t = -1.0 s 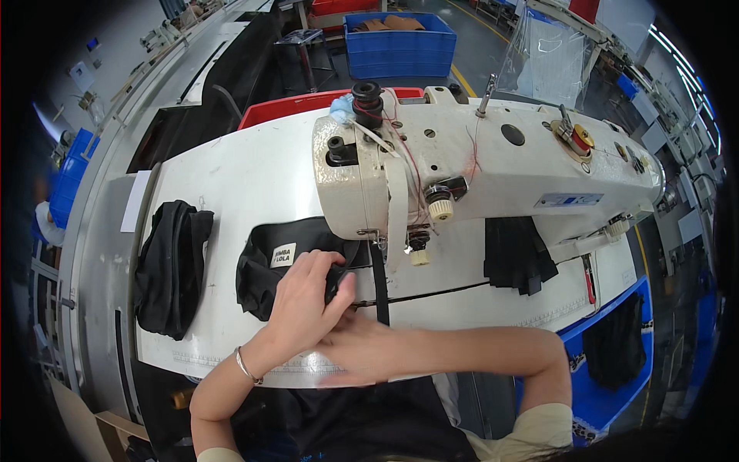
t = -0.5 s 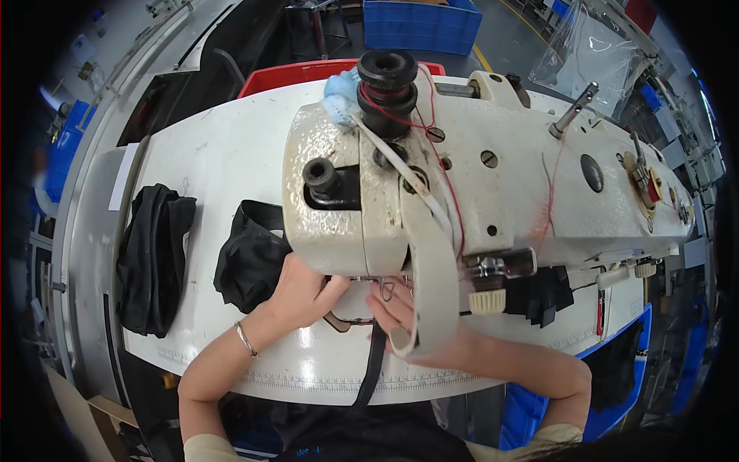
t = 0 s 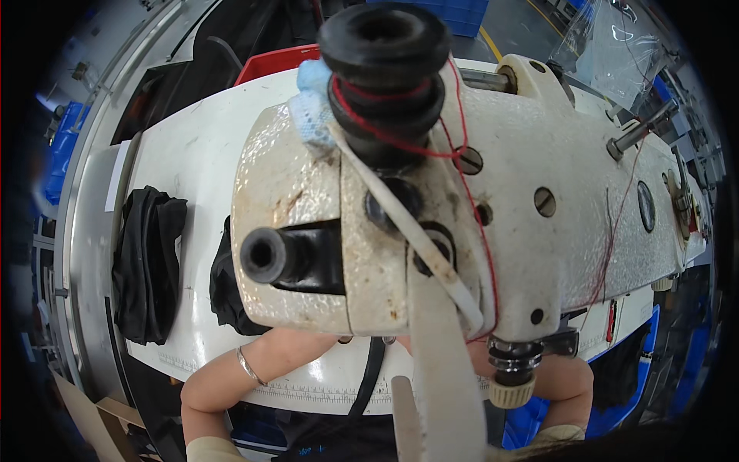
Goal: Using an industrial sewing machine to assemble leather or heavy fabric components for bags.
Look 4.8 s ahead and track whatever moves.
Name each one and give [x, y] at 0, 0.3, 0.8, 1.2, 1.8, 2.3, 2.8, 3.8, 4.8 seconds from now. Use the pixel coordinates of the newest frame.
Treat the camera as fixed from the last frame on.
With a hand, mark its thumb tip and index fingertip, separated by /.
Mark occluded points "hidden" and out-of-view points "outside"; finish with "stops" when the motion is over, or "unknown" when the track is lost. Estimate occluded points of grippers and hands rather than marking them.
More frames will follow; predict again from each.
black fabric pouch with white label: [227, 283] [221, 309] [229, 306] [234, 304] [243, 301] [240, 295] [236, 278] [250, 262] [244, 272]
narrow black fabric strip: [373, 367] [371, 372] [373, 369] [374, 366] [376, 361] [375, 362] [367, 359] [370, 351] [381, 356]
left hand: [341, 316]/[350, 299] [345, 314]/[358, 297] [341, 328]/[353, 300] [344, 324]/[355, 295] [343, 322]/[363, 302] [348, 321]/[361, 302] [346, 318]/[362, 296] [352, 310]/[364, 295] [326, 294]/[346, 286]
right hand: [390, 334]/[397, 322] [392, 340]/[400, 332] [390, 340]/[397, 330] [400, 343]/[405, 332] [402, 341]/[394, 329] [393, 330]/[395, 314] [383, 349]/[371, 320] [408, 319]/[406, 313] [411, 343]/[401, 330]

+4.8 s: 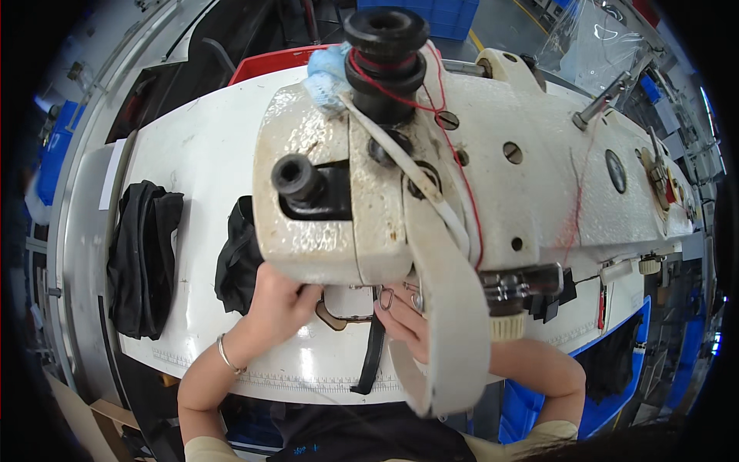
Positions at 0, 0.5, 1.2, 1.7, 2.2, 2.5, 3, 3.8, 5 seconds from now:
black fabric pouch with white label: [240, 260] [253, 319] [317, 317] [318, 311] [322, 314] [322, 315] [321, 317] hidden [281, 307]
narrow black fabric strip: [375, 341] [372, 353] [380, 318] [380, 328] [383, 317] [383, 319] [383, 314] hidden hidden
left hand: [320, 281]/[340, 273] [352, 337]/[368, 318] [348, 402]/[351, 392] [321, 387]/[345, 371] [357, 393]/[365, 380] [363, 391]/[373, 376] [363, 385]/[375, 365] [336, 326]/[353, 303] [346, 329]/[369, 307]
right hand: [404, 331]/[394, 318] [389, 339]/[382, 320] [401, 388]/[384, 374] [403, 385]/[390, 380] [404, 390]/[395, 378] [405, 393]/[397, 379] [408, 387]/[397, 369] [398, 325]/[403, 312] [401, 308]/[403, 295]

